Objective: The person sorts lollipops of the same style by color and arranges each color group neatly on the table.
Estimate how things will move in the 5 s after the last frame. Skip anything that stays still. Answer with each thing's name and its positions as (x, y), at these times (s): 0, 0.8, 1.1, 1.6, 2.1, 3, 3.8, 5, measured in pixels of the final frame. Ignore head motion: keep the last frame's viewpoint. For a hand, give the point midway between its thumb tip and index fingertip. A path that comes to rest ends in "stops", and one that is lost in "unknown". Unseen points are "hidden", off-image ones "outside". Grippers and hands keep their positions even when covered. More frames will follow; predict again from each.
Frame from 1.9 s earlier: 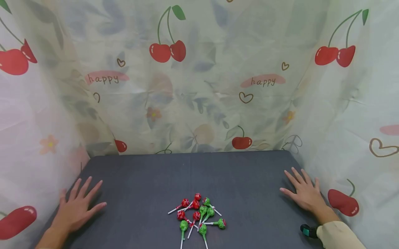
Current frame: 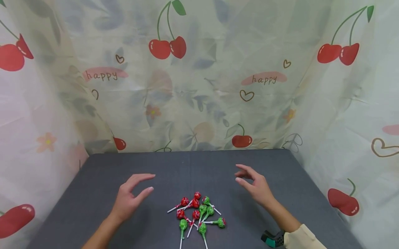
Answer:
green lollipop: (183, 227) (183, 227) (183, 227) (183, 227) (184, 226) (174, 211) (151, 183) (147, 182)
left hand: (156, 180) (180, 197) (185, 208) (186, 220) (189, 221) (178, 205) (154, 177) (150, 175)
right hand: (234, 171) (216, 185) (211, 195) (208, 205) stops

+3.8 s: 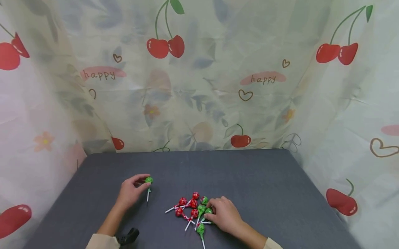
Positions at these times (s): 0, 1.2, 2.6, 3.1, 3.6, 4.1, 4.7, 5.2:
green lollipop: (208, 213) (208, 213) (195, 177) (183, 173) (173, 177) (162, 180) (156, 182) (156, 183)
right hand: (205, 209) (206, 208) (193, 173) (182, 168) (174, 172) (165, 175) (158, 176) (158, 177)

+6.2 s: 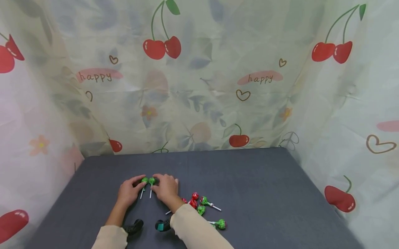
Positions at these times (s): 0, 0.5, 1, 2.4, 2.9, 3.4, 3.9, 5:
green lollipop: (206, 202) (206, 202) (206, 202) (206, 202) (205, 202) (205, 202) (208, 197) (182, 177)
right hand: (154, 179) (159, 173) (171, 172) (207, 197) (203, 198) (203, 200) (204, 195) (181, 172)

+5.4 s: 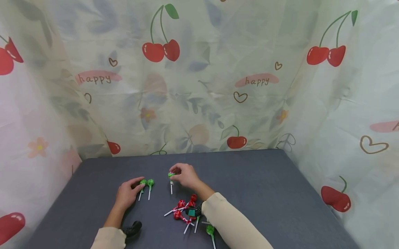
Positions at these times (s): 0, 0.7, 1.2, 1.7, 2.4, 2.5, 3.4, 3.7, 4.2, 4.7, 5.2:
green lollipop: (171, 178) (162, 184) (159, 184) stops
right hand: (171, 173) (163, 179) (160, 179) (158, 179) (158, 180) (158, 180) (168, 178) (178, 183) (193, 196) (196, 206) (197, 208)

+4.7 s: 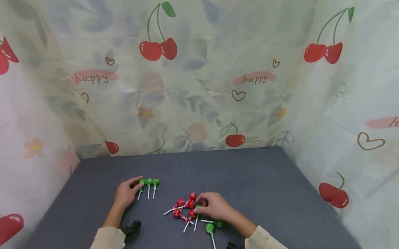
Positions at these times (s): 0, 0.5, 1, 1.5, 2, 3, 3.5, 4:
green lollipop: (198, 211) (199, 211) (200, 205) (194, 187) (182, 179) (165, 183) stops
right hand: (195, 204) (196, 207) (197, 200) (192, 183) (180, 174) (166, 178) stops

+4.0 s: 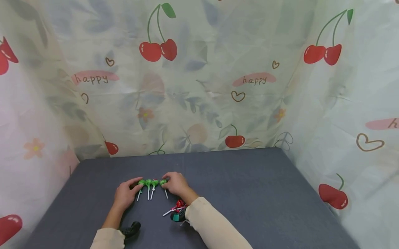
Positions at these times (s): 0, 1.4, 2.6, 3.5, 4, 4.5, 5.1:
right hand: (164, 180) (164, 179) (164, 178) (153, 190) (151, 195) (150, 198) (154, 191)

